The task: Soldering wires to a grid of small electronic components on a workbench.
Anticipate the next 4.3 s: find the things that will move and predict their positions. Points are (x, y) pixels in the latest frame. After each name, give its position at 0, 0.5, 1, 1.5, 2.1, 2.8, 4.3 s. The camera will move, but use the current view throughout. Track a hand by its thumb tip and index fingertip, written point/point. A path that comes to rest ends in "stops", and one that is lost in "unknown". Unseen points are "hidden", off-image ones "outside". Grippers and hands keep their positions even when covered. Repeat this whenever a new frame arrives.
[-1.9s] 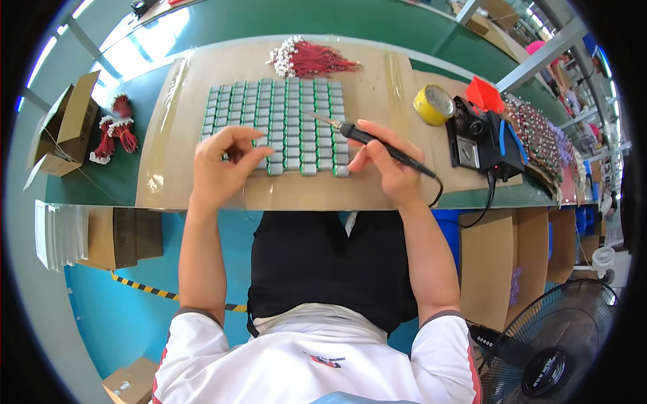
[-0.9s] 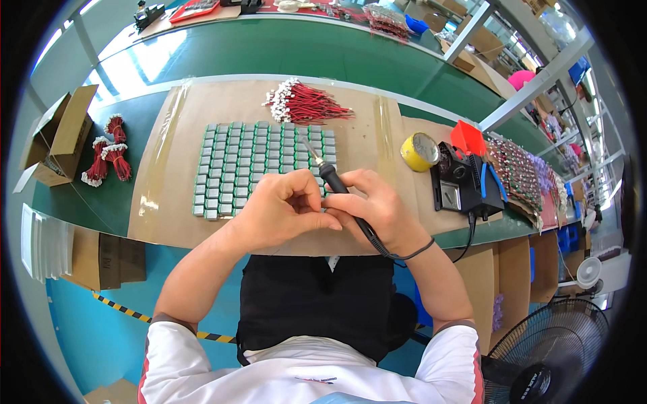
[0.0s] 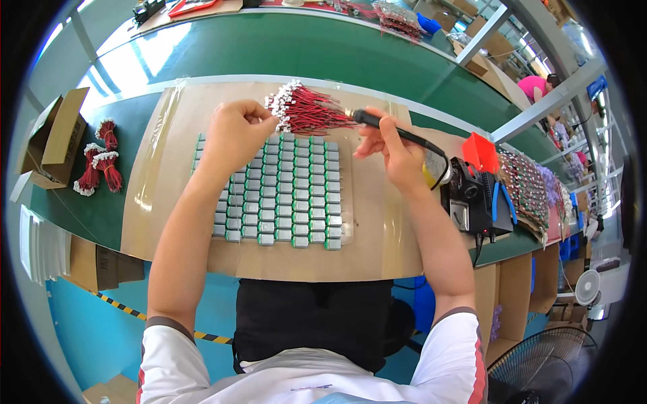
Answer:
black soldering iron: (376, 122) (357, 142) (356, 143) (354, 143) (354, 144) (353, 143) (355, 148)
thin solder wire: (275, 118) (277, 136) (278, 137) (277, 138) (276, 139) hidden (281, 145)
left hand: (274, 120)/(266, 123) (275, 137)/(266, 142) stops
right hand: (383, 124)/(368, 110) (364, 140)/(353, 132) (361, 141)/(349, 132) (358, 142)/(347, 133) (356, 142)/(344, 135) (355, 142)/(343, 134) (357, 147)/(347, 139)

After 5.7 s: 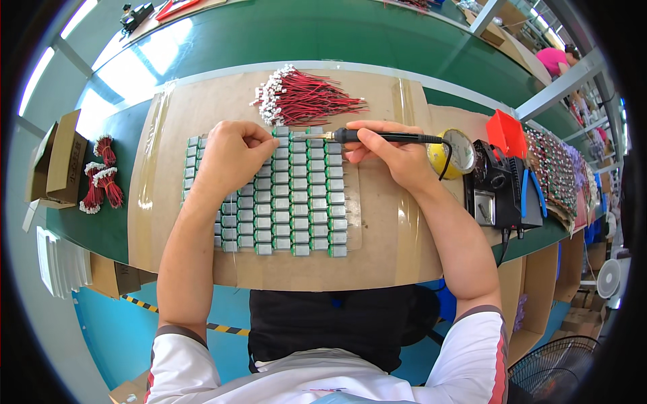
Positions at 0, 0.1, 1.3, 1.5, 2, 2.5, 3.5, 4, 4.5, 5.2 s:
black soldering iron: (361, 136) (361, 137) (359, 139) (360, 138) (362, 140) (362, 141) (360, 141) (376, 137) (370, 143) (362, 149)
thin solder wire: (278, 140) (278, 141) (280, 144) (282, 143) (282, 148) (283, 150) (286, 150) (272, 126) (269, 143) (276, 150)
left hand: (272, 144)/(263, 145) (272, 144)/(263, 146) (275, 147)/(267, 145) (275, 146)/(267, 143) (275, 151)/(269, 148) (275, 153)/(271, 150) (278, 152)/(275, 144) (269, 128)/(249, 141) (260, 144)/(256, 145) (266, 152)/(261, 154)

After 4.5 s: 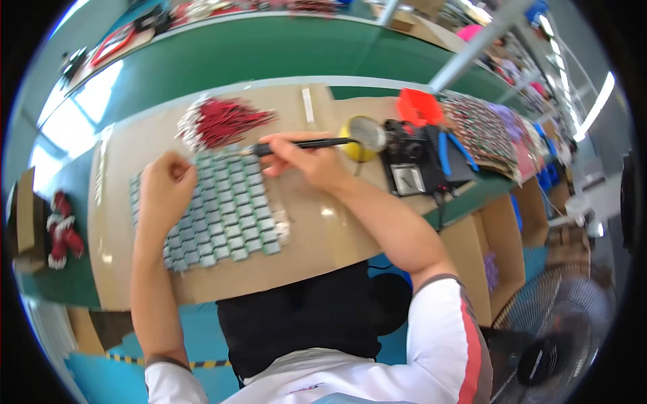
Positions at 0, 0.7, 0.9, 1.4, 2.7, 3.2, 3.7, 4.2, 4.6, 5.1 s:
black soldering iron: (280, 147) (274, 154) (275, 154) (274, 156) stops
thin solder wire: (195, 169) (202, 173) (203, 174) (204, 174) (206, 173) (207, 175) stops
left hand: (188, 170)/(185, 173) (194, 177)/(190, 180) (194, 177)/(191, 180) (195, 177)/(191, 180) (200, 175)/(193, 179) (200, 178)/(194, 181) (203, 181)/(196, 184) stops
right hand: (276, 144)/(264, 142) (275, 151)/(263, 146) (276, 153)/(263, 147) (275, 153)/(263, 148) (273, 155)/(262, 150) (277, 156)/(266, 151) stops

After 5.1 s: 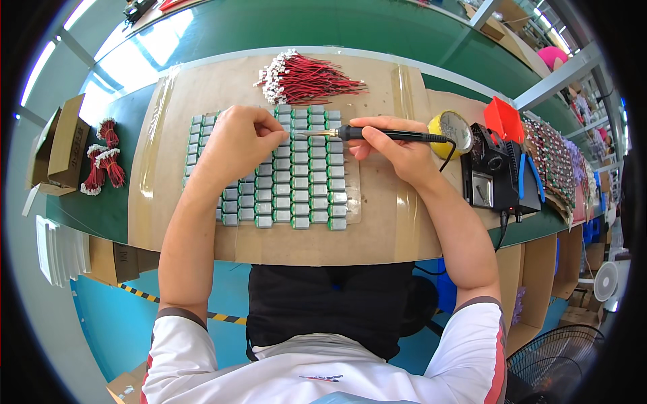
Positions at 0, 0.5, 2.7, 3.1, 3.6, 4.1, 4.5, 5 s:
thin solder wire: (288, 131) (280, 129) (286, 137) (287, 143) stops
left hand: (280, 136)/(272, 135) (277, 130)/(269, 133) (277, 139)/(273, 142) (280, 145)/(275, 146) stops

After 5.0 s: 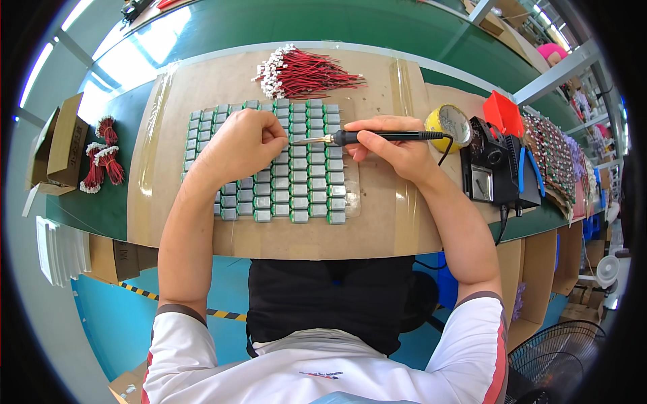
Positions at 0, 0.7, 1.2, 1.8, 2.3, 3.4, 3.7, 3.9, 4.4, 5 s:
black soldering iron: (361, 137) (367, 131) (371, 137) (365, 144) (364, 145) (363, 146) (363, 146) (364, 146) (367, 148) (364, 152)
thin solder wire: (288, 139) (291, 131) (281, 122) (281, 142) (282, 142) (285, 144) (286, 144) (287, 144) (284, 134) (284, 151)
left hand: (277, 142)/(274, 145) (283, 133)/(277, 135) (275, 121)/(264, 126) (274, 144)/(268, 145) (277, 145)/(269, 146) (278, 146)/(271, 148) (279, 147)/(272, 149) (280, 146)/(273, 147) (276, 135)/(268, 138) (274, 153)/(270, 154)
right hand: (362, 137)/(349, 127) (366, 133)/(353, 123) (371, 134)/(357, 125) (365, 145)/(351, 135) (365, 146)/(351, 137) (364, 145)/(350, 136) (364, 146)/(350, 136) (364, 145)/(350, 135) (368, 148)/(353, 137) (366, 153)/(351, 143)

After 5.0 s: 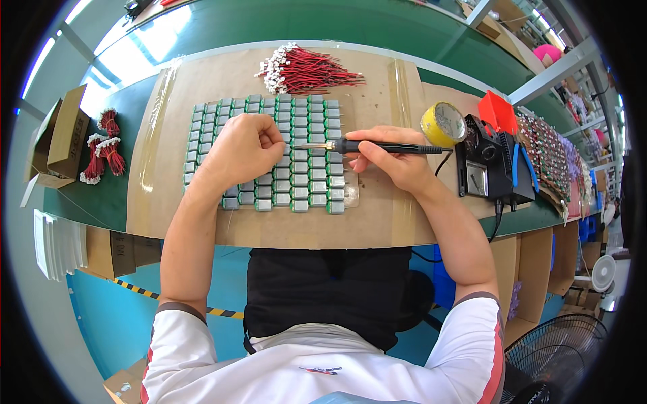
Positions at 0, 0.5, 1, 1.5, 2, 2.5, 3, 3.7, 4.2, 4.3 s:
thin solder wire: (285, 144) (286, 145) (288, 146) (285, 145) (293, 117) (281, 136) (285, 146) stops
left hand: (275, 146)/(272, 147) (278, 146)/(272, 147) (277, 149)/(274, 149) (279, 149)/(275, 148) (292, 122)/(281, 126) (273, 139)/(268, 140) (274, 148)/(271, 149) stops

